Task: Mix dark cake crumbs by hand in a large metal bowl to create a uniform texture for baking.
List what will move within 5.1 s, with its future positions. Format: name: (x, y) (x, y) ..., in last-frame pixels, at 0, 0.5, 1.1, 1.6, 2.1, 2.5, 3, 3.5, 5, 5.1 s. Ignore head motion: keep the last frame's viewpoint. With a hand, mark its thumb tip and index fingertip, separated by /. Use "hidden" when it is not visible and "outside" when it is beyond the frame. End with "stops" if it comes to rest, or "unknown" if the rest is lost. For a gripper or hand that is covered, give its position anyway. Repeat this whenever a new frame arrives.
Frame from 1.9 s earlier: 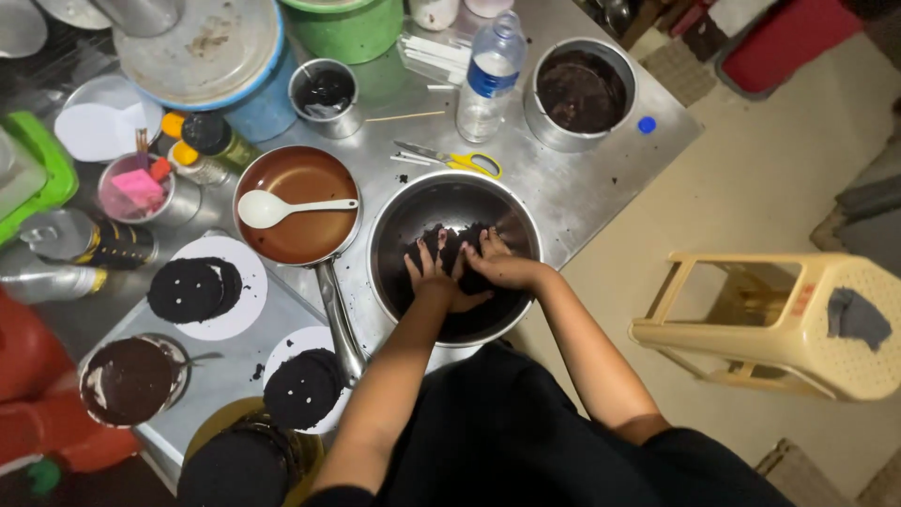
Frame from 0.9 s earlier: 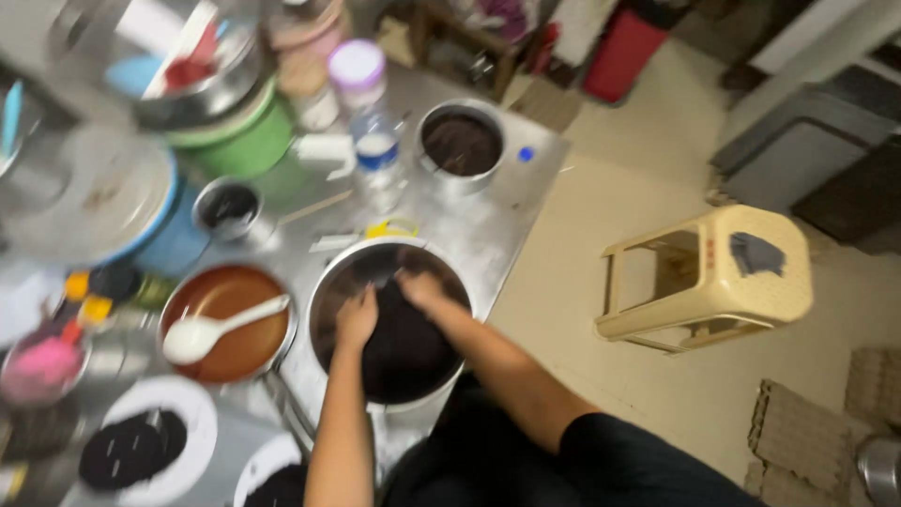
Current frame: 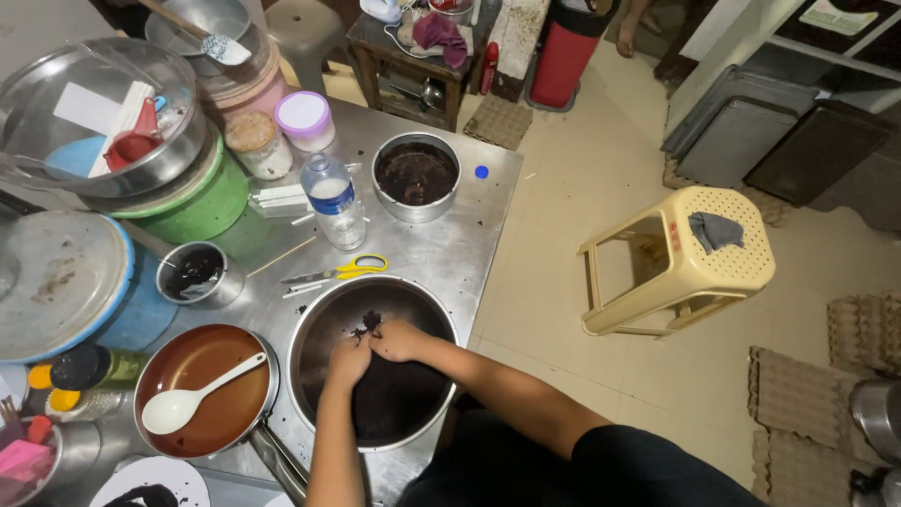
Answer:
mass of dark cake crumbs: (387, 386) (392, 405) (392, 383) (395, 382) (397, 377) (410, 385) (404, 383) (405, 370) (408, 339) (412, 342)
left hand: (367, 333)/(366, 341) (383, 364)/(382, 357) (423, 398)/(388, 358) (422, 404)/(389, 348) (430, 385)/(386, 337) (402, 361)/(381, 333) (433, 369)/(416, 324) (442, 356)/(417, 314) (404, 343)/(386, 318) (412, 345)/(390, 319)
right hand: (370, 342)/(377, 343) (390, 385)/(384, 356) (425, 408)/(387, 346) (413, 377)/(389, 334) (417, 377)/(387, 328) (433, 398)/(417, 340) (425, 381)/(414, 342) (407, 388)/(415, 331) (431, 360)/(420, 340) (433, 365)/(423, 337)

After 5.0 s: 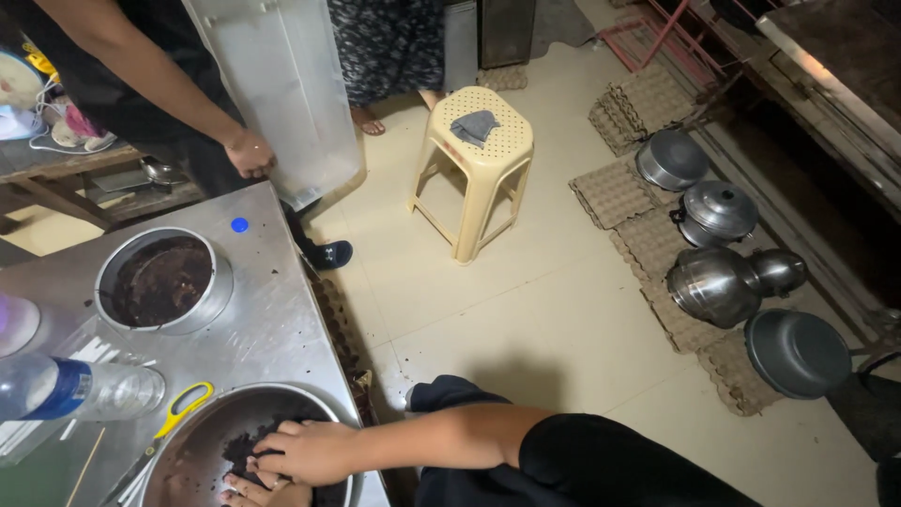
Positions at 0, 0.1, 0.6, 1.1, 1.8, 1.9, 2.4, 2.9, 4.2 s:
large metal mixing bowl: (248, 469) (248, 469) (248, 469) (248, 469) (263, 486) (264, 483) (268, 487) (258, 503) outside
mass of dark cake crumbs: (270, 465) (271, 468) (277, 470) (289, 498) (292, 484) (291, 483) (277, 502) outside outside
left hand: (287, 458)/(245, 456) (289, 458)/(246, 456) (303, 463)/(252, 454) (295, 472)/(253, 459) outside outside (326, 501)/(319, 506) outside outside
right hand: (287, 479)/(262, 471) (289, 486)/(258, 469) (300, 483)/(289, 480) (303, 500)/(266, 459) (233, 460)/(257, 445) (225, 465)/(255, 443) outside/(241, 484) outside outside

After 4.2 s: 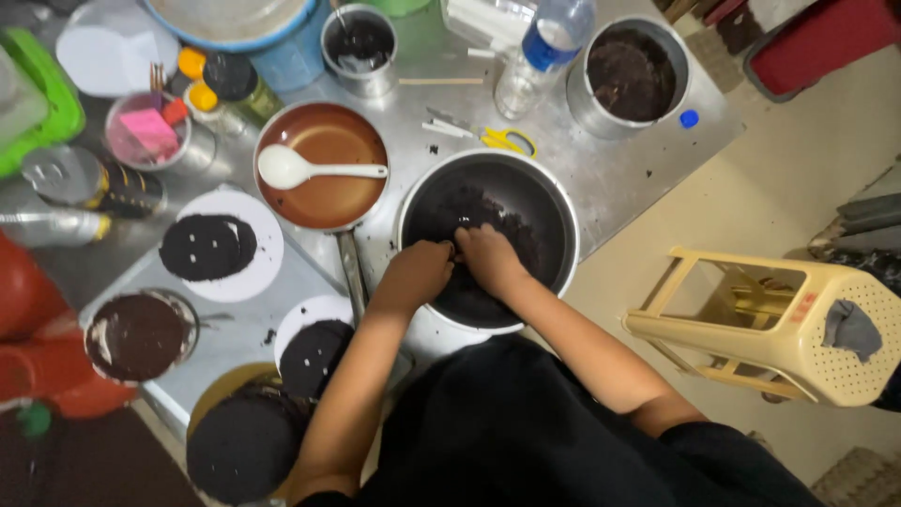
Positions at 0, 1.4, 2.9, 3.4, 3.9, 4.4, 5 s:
large metal mixing bowl: (487, 239) (498, 245) (499, 190) (500, 228) (489, 236) (480, 254) (484, 240)
mass of dark cake crumbs: (480, 253) (490, 264) (493, 218) (486, 249) (488, 236) (480, 260) (476, 245)
left hand: (448, 267)/(448, 262) (453, 245)/(468, 253) (477, 168)/(468, 171) (490, 198)/(483, 210) (498, 287)/(495, 239) (478, 292)/(484, 236) (449, 184)/(461, 198)
right hand: (463, 254)/(463, 241) (455, 206)/(464, 203) (526, 184)/(542, 192) (495, 232)/(500, 229) (489, 286)/(495, 230) (498, 263)/(498, 223) (497, 180)/(488, 193)

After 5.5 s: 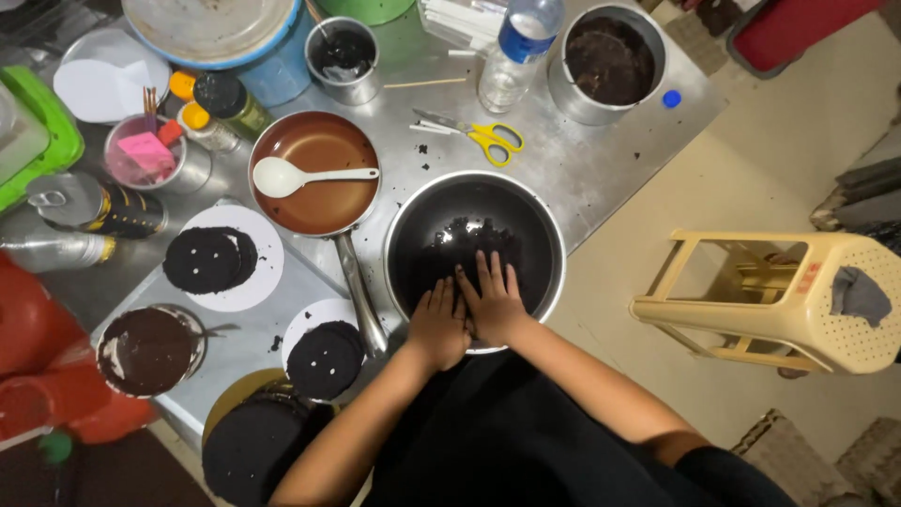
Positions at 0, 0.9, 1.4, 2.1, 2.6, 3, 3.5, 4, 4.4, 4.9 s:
large metal mixing bowl: (474, 262) (497, 225) (489, 224) (497, 206) (494, 204) (511, 207) (494, 212) (504, 202) (508, 209) (503, 200)
mass of dark cake crumbs: (467, 273) (483, 245) (483, 239) (489, 228) (493, 224) (508, 213) (490, 221) (497, 223) (501, 222) (501, 196)
left hand: (467, 326)/(460, 290) (473, 283)/(473, 257) (473, 299)/(472, 293) (484, 257)/(480, 259) (453, 200)/(436, 185) (476, 187)/(478, 197) (476, 224)/(467, 221) (476, 220)/(478, 195) (479, 240)/(486, 207) (468, 269)/(466, 257)
right hand: (464, 323)/(460, 268) (491, 257)/(492, 202) (501, 188)/(504, 184) (483, 221)/(485, 211) (520, 216)/(528, 229) (531, 184)/(518, 194) (481, 230)/(498, 190) (473, 239)/(468, 195) (479, 259)/(472, 209) (502, 267)/(525, 245)

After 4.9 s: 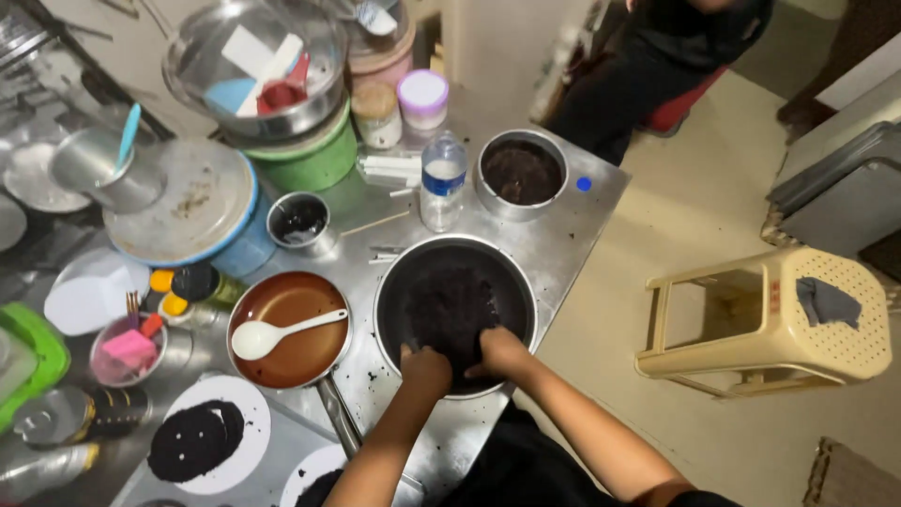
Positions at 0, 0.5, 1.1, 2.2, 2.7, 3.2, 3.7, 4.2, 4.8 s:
large metal mixing bowl: (455, 315) (452, 317) (425, 314) (439, 307) (439, 312) (437, 319) (427, 313) (431, 311) (433, 302)
mass of dark cake crumbs: (452, 313) (444, 318) (419, 316) (433, 322) (430, 317) (435, 322) (418, 336) (421, 334) (434, 320)
left hand: (441, 389)/(437, 378) (470, 393)/(466, 401) (420, 315)/(428, 315) (398, 302)/(389, 279) (396, 279)/(393, 299) (402, 296)/(407, 302) (423, 370)/(414, 346) (431, 364)/(427, 370) (463, 329)/(460, 329)
right hand: (471, 377)/(487, 350) (464, 365)/(474, 338) (439, 336)/(439, 278) (452, 347)/(399, 294) (429, 267)/(441, 280) (433, 277)/(427, 286) (425, 362)/(406, 318) (427, 353)/(411, 300) (460, 295)/(454, 286)

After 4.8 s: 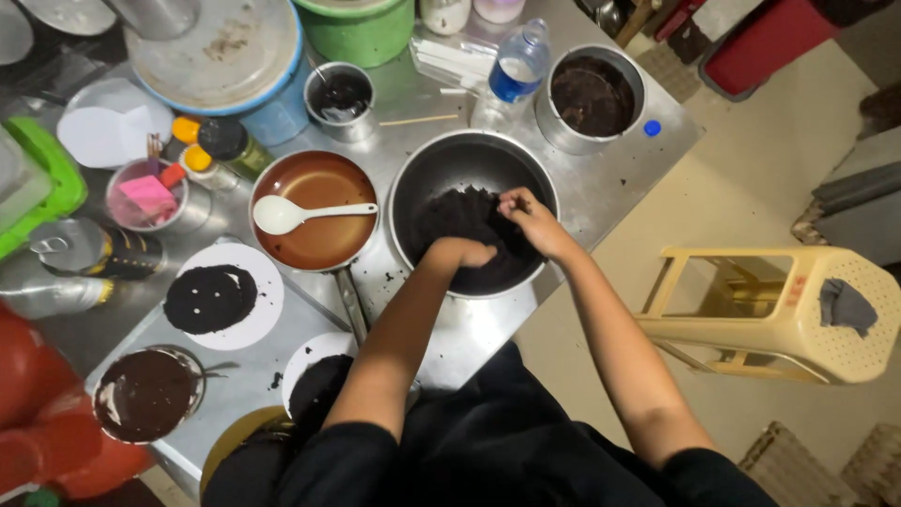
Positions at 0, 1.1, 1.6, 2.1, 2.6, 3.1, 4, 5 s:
large metal mixing bowl: (473, 213) (457, 237) (470, 242) (466, 247) (467, 218) (463, 230) (458, 226) (466, 222)
mass of dark cake crumbs: (469, 231) (457, 261) (465, 269) (468, 266) (467, 247) (454, 247) (447, 242) (466, 240)
left hand: (496, 249)/(491, 248) (453, 207)/(455, 216) (475, 298)/(470, 257) (467, 300)/(467, 245) (452, 209)/(436, 184) (464, 244)/(446, 209) (447, 296)/(445, 294) (457, 253)/(464, 235)
right hand: (506, 211)/(502, 201) (454, 213)/(452, 216) (469, 304)/(468, 241) (469, 271)/(472, 230) (491, 258)/(491, 191) (456, 293)/(455, 214) (469, 201)/(481, 201) (451, 220)/(456, 181)

